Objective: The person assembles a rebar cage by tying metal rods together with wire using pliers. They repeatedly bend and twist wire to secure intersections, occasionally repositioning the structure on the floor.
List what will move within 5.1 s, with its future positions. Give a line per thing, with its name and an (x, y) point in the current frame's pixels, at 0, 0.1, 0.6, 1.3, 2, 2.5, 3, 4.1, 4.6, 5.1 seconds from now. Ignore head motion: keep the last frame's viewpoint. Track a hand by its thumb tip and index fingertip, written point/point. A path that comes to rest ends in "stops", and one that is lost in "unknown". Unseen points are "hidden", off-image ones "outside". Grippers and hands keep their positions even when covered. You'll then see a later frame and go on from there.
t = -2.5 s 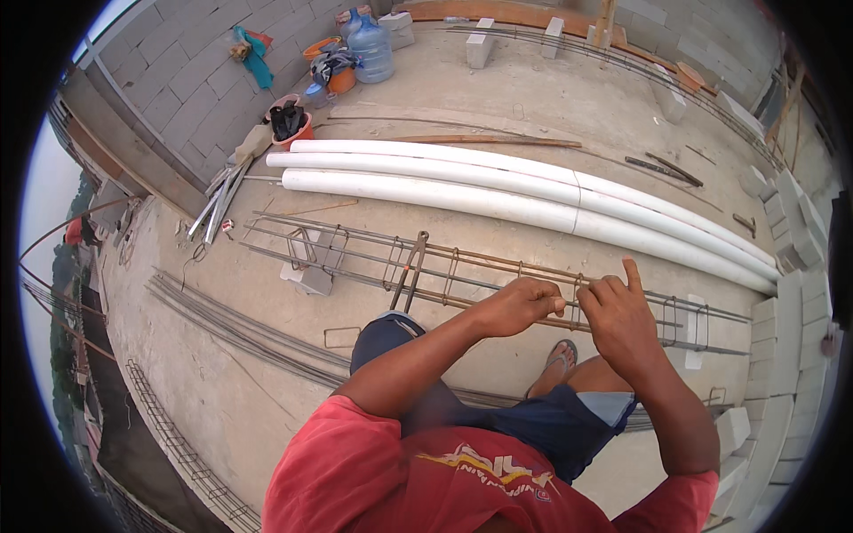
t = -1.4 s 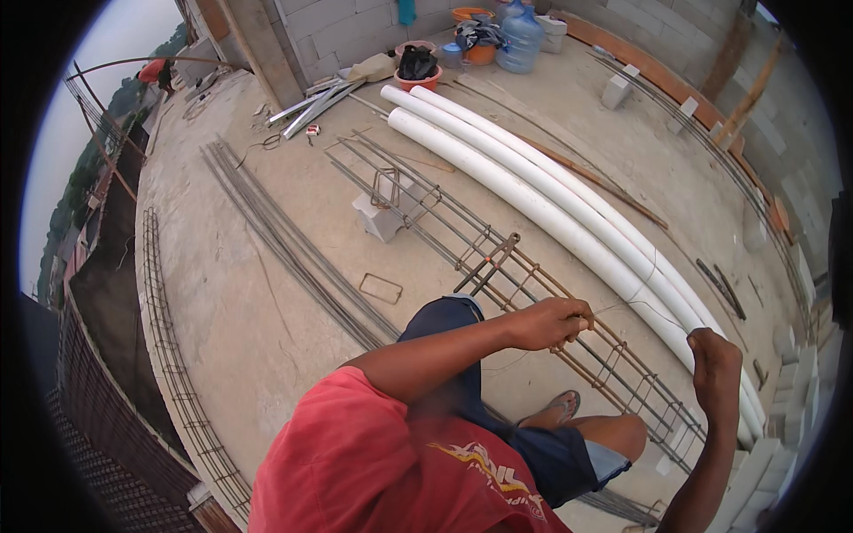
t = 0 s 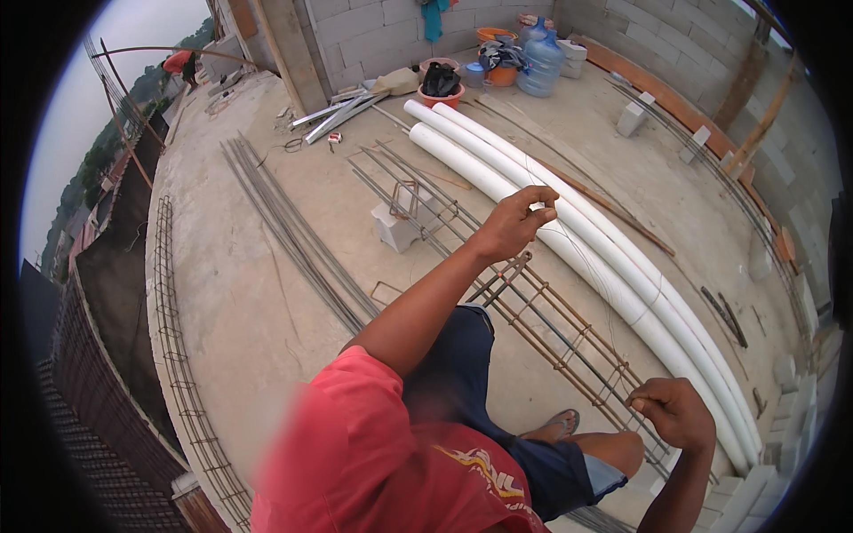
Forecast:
thin metal tie wire: (590, 273) (607, 266) (557, 278) (587, 266) (586, 286) (588, 285) (579, 269) (534, 245) (575, 236) (582, 262)
left hand: (553, 215)/(555, 199) (549, 214)/(551, 200) (521, 212)/(516, 210) (509, 204)/(513, 197) (524, 229)/(523, 225) (517, 235)/(508, 230) (509, 206)/(499, 202) (475, 161)/(461, 160) (460, 156)/(447, 159) (503, 198)/(496, 196)
right hand: (648, 392)/(645, 390) (701, 360)/(690, 359) (627, 355)/(629, 357) (656, 319)/(652, 322) (628, 333)/(626, 329) (647, 334)/(647, 326) (644, 339)/(643, 338) (619, 376)/(623, 376) (709, 353)/(696, 356) (653, 357)/(654, 341)

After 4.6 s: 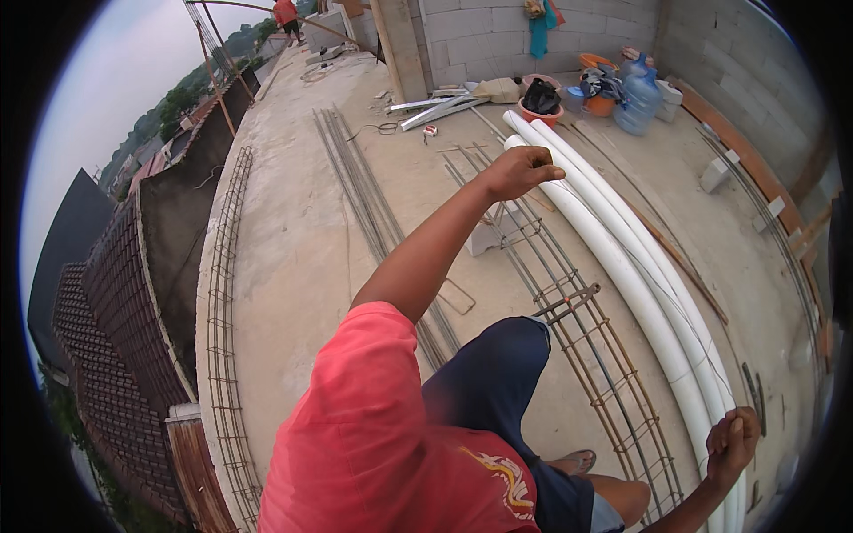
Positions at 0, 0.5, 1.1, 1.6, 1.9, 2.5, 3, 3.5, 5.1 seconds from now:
thin metal tie wire: (652, 277) (649, 305) (663, 307) (628, 317) (619, 293) (639, 334) (669, 324) (669, 332) (650, 393)
left hand: (563, 177)/(549, 177) (593, 227)/(586, 224) (602, 234)/(593, 228) (577, 215)/(561, 202) (602, 221)/(594, 219) (601, 230)/(593, 226) (590, 236)/(579, 233) (606, 246)/(593, 245) (608, 321)/(601, 319)
right hand: (737, 421)/(726, 421) (686, 415)/(691, 400) (716, 416)/(713, 426) (676, 452)/(676, 453) (676, 459)/(679, 452) (661, 459)/(667, 456) (739, 460)/(727, 462) (732, 440)/(732, 446) (702, 451)/(704, 448)

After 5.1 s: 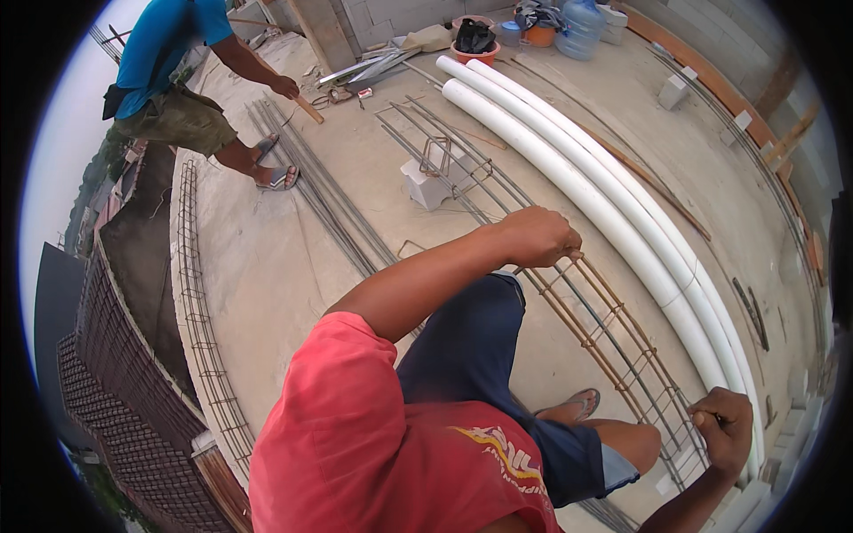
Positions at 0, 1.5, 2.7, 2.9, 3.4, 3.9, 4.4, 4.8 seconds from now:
thin metal tie wire: (640, 333) (661, 299) (649, 280) (631, 289) (644, 300) (668, 349) (700, 424) (704, 420)
left hand: (578, 257)/(570, 255) (584, 254)/(586, 252) (572, 244)/(573, 244) (562, 219)/(563, 219) (568, 208)/(564, 209) (602, 293)/(598, 290) (532, 281)/(515, 272) (469, 383)/(464, 376)
right hand: (707, 392)/(709, 387) (717, 370)/(713, 369) (723, 383)/(724, 376) (712, 416)/(706, 407) (705, 403)/(698, 406) (709, 424)/(711, 415) (691, 433)/(677, 435) (700, 426)/(692, 419)

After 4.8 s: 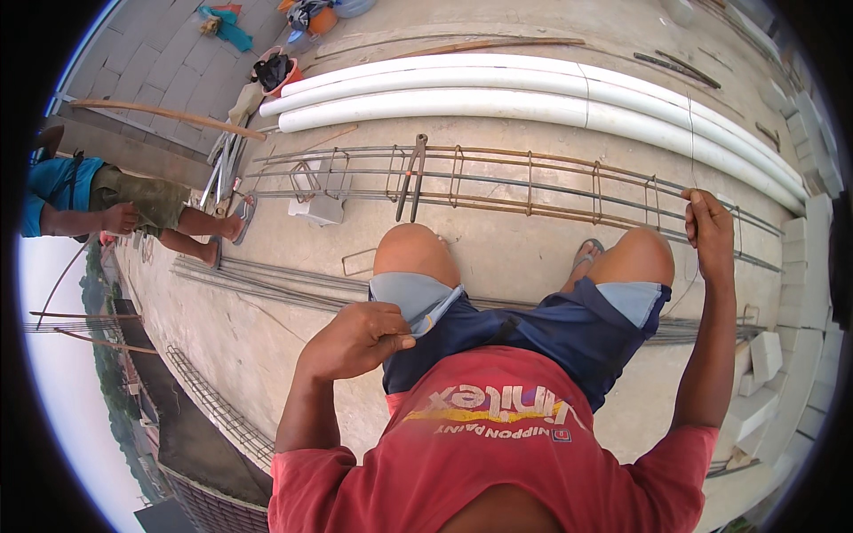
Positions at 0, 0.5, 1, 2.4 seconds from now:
thin metal tie wire: (694, 184) (609, 127) (565, 200) (533, 193)
left hand: (409, 333)/(402, 329) (501, 181)/(497, 176) (528, 188)/(525, 186) (528, 187)/(531, 172)
right hand: (694, 193)/(682, 193) (617, 140)/(618, 148) (582, 215)/(579, 214) (535, 191)/(532, 190)

